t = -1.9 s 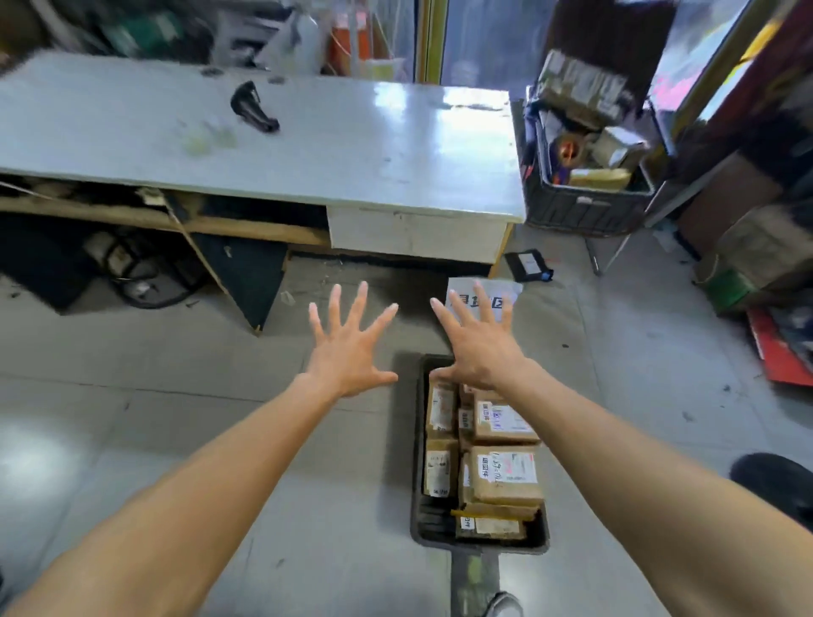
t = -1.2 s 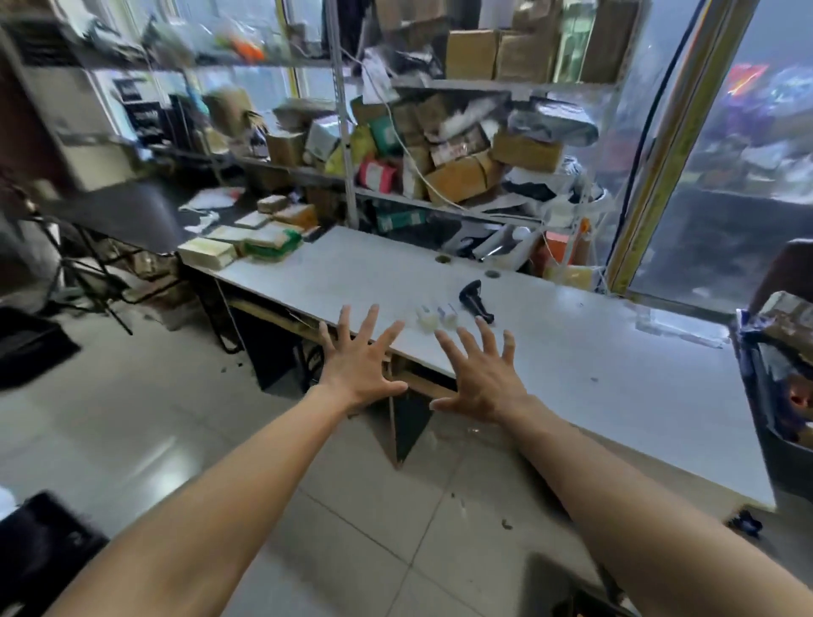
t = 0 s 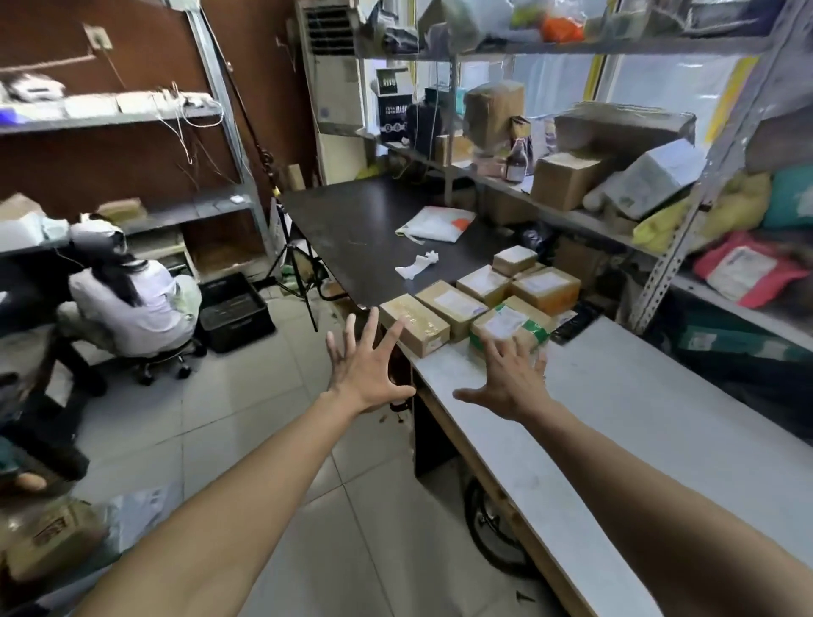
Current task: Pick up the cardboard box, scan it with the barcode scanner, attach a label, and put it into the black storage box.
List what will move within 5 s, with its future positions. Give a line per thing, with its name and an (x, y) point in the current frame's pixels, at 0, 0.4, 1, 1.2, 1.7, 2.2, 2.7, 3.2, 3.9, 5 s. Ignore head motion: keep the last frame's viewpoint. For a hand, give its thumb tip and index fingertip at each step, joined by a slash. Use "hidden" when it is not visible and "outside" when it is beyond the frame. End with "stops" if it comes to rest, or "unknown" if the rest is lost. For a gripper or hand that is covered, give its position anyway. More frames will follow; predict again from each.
long brown cardboard box: (415, 323) (415, 323) (419, 324) (419, 325) (428, 340) (533, 441) (698, 570) outside outside outside
left hand: (415, 389)/(401, 313) (411, 342)/(410, 290) (403, 331)/(431, 302) (401, 329)/(430, 303) (402, 338)/(437, 317) (491, 434)/(540, 418) (635, 545)/(711, 541) outside outside outside
right hand: (451, 387)/(477, 322) (419, 333)/(444, 292) (413, 333)/(434, 307) (418, 339)/(430, 316) (431, 358)/(449, 337) (559, 486)/(597, 456) outside outside outside outside

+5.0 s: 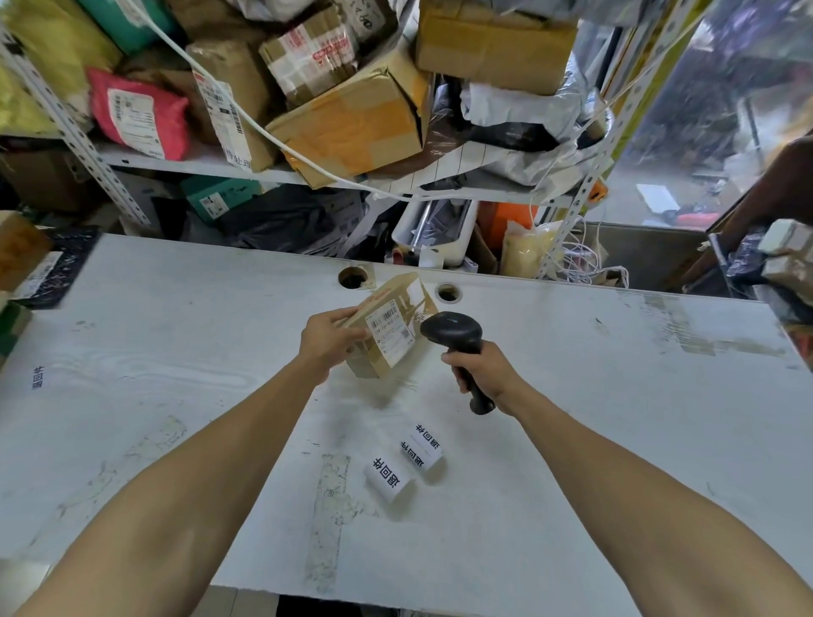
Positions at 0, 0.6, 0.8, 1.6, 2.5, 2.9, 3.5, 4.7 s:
long brown cardboard box: (387, 326) (360, 363) stops
black barcode scanner: (465, 354) (461, 376) (460, 376) (467, 389) stops
white printed label: hidden hidden hidden hidden hidden (419, 435) (380, 416) (391, 358)
left hand: (367, 334)/(359, 313) (308, 354)/(317, 352) (307, 370)/(305, 347) (391, 459)/(397, 466) (390, 469)/(398, 449) (398, 429)/(409, 440) (370, 416)/(376, 412) (374, 360)/(359, 354)
right hand: (444, 362)/(451, 362) (473, 407)/(474, 374) (454, 414)/(447, 403) (394, 476)/(397, 456) (425, 444)/(421, 453) (434, 422)/(455, 400) (397, 416)/(400, 419) (398, 347)/(403, 359)

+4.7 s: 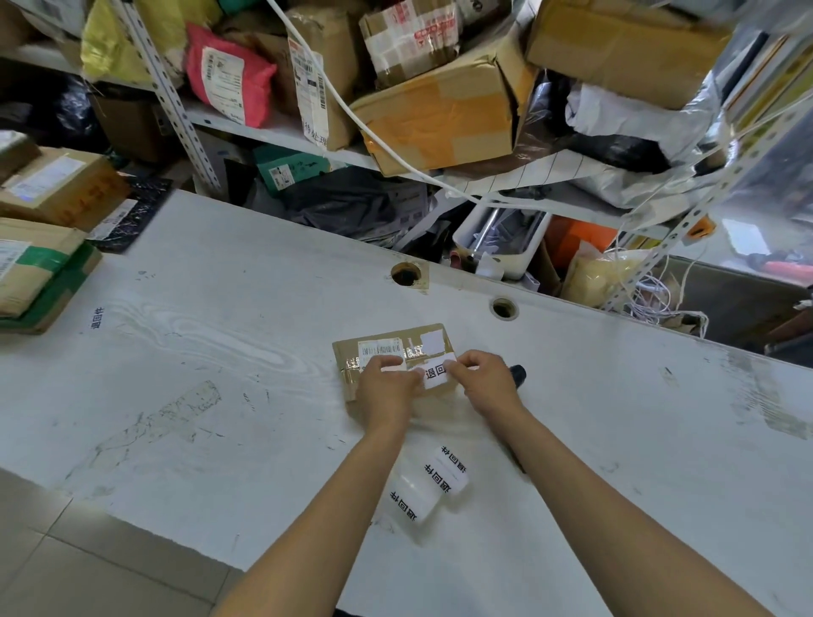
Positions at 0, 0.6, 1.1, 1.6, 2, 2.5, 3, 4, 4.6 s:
long brown cardboard box: (394, 360) (395, 365) (395, 367) (395, 354) (416, 343) (540, 475) outside outside outside
white printed label: (436, 371) (437, 359) (438, 363) (444, 358) (468, 355) (598, 564) outside outside outside
left hand: (418, 370)/(403, 360) (398, 402)/(358, 326) (369, 405)/(351, 331) (362, 393)/(352, 312) (381, 381)/(354, 275) (468, 490)/(517, 366) outside outside outside
right hand: (445, 361)/(449, 375) (437, 354)/(450, 363) (438, 354)/(467, 328) (431, 369)/(446, 308) (450, 396)/(466, 296) (547, 573)/(671, 505) unknown

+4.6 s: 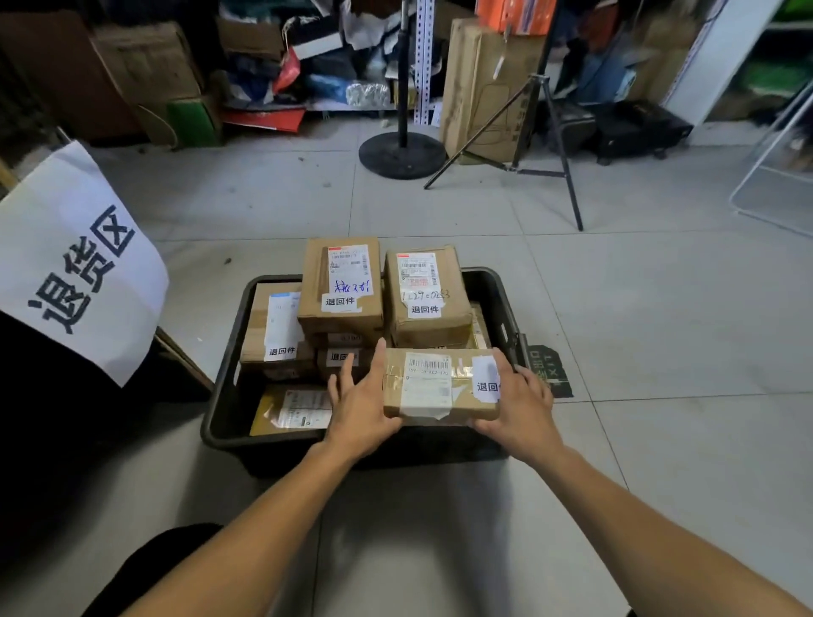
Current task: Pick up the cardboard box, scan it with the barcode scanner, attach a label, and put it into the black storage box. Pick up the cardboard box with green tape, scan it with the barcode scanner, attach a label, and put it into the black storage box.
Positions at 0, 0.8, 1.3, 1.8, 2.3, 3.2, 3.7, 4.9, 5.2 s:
long brown cardboard box: (441, 385) (453, 383) (457, 395) (457, 395) (457, 395) hidden hidden hidden hidden
left hand: (408, 410)/(374, 334) (415, 412)/(384, 344) (425, 414)/(409, 343) (429, 273)/(383, 134) unknown
right hand: (465, 416)/(496, 346) (478, 416)/(503, 351) (483, 418)/(501, 345) (534, 303)/(551, 154) unknown

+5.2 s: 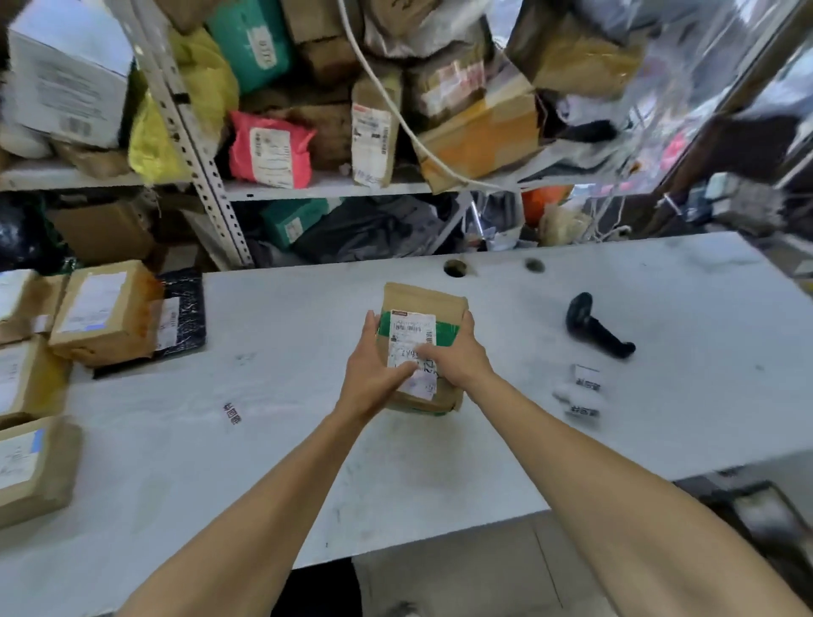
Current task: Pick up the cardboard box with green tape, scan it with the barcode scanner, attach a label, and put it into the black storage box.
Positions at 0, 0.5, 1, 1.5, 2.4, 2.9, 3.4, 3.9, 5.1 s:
cardboard box with green tape: (422, 347) (512, 307) (528, 309) (539, 318) (513, 324) (514, 322) (513, 355) (527, 351) (525, 354)
black barcode scanner: (594, 327) (594, 327) (594, 327) (596, 314) (617, 357) (611, 359) (591, 331) (588, 330) (627, 329)
strip of white printed labels: (582, 394) (582, 394) (582, 394) (582, 394) (582, 394) (582, 394) (582, 394) (582, 394) (610, 382)
left hand: (416, 365)/(372, 312) (515, 323)/(486, 293) (523, 306)/(503, 290) (528, 312)/(514, 300) (512, 327)/(469, 299) (515, 326)/(471, 297) (501, 345)/(483, 343) (542, 352)/(501, 334) (623, 394)/(617, 375)
right hand: (418, 349)/(459, 310) (510, 306)/(545, 266) (576, 290)/(592, 279) (586, 328)/(592, 324) (598, 363)/(600, 368) (595, 365)/(595, 368) (582, 349)/(585, 340) (597, 347)/(594, 335) (640, 371)/(638, 353)

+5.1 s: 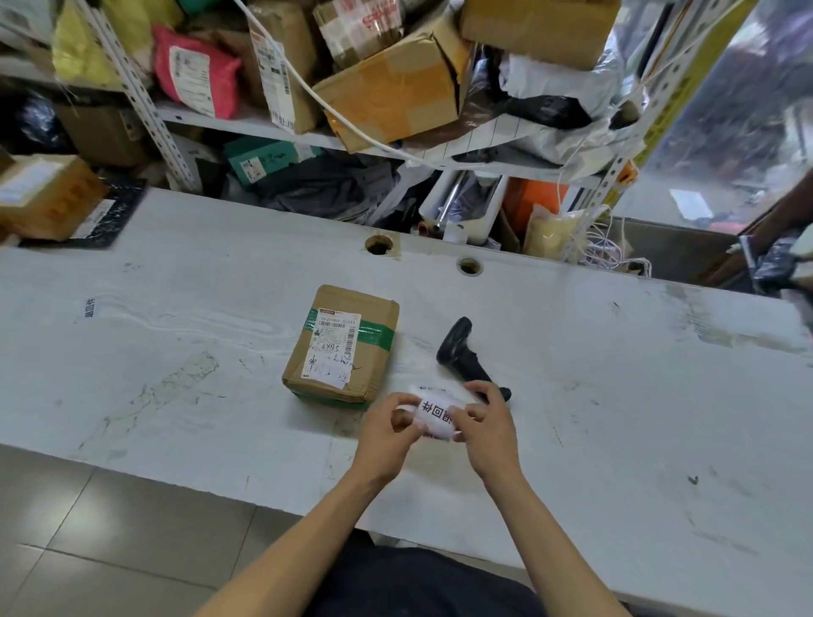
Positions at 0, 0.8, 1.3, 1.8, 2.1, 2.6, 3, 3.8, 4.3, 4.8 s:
strip of white printed labels: (436, 412) (438, 393) (434, 390) (431, 394) (431, 398) (431, 399) (431, 400) (420, 415) (411, 399) (403, 384)
white printed label: hidden hidden hidden hidden hidden hidden hidden (418, 373) (358, 372) (316, 383)
left hand: (422, 427)/(422, 403) (425, 416)/(424, 396) (422, 417)/(424, 397) (424, 410)/(418, 390) (419, 410)/(418, 391) (424, 407)/(424, 388) (424, 405)/(424, 385) (404, 367)/(420, 378) (345, 368)/(355, 366) (325, 371)/(338, 322)
right hand: (452, 409)/(462, 387) (430, 412)/(433, 407) (427, 407)/(425, 404) (429, 403)/(430, 409) (428, 402)/(428, 406) (427, 403)/(426, 407) (431, 403)/(431, 407) (434, 370)/(438, 369) (363, 372)/(379, 356) (321, 377)/(327, 379)

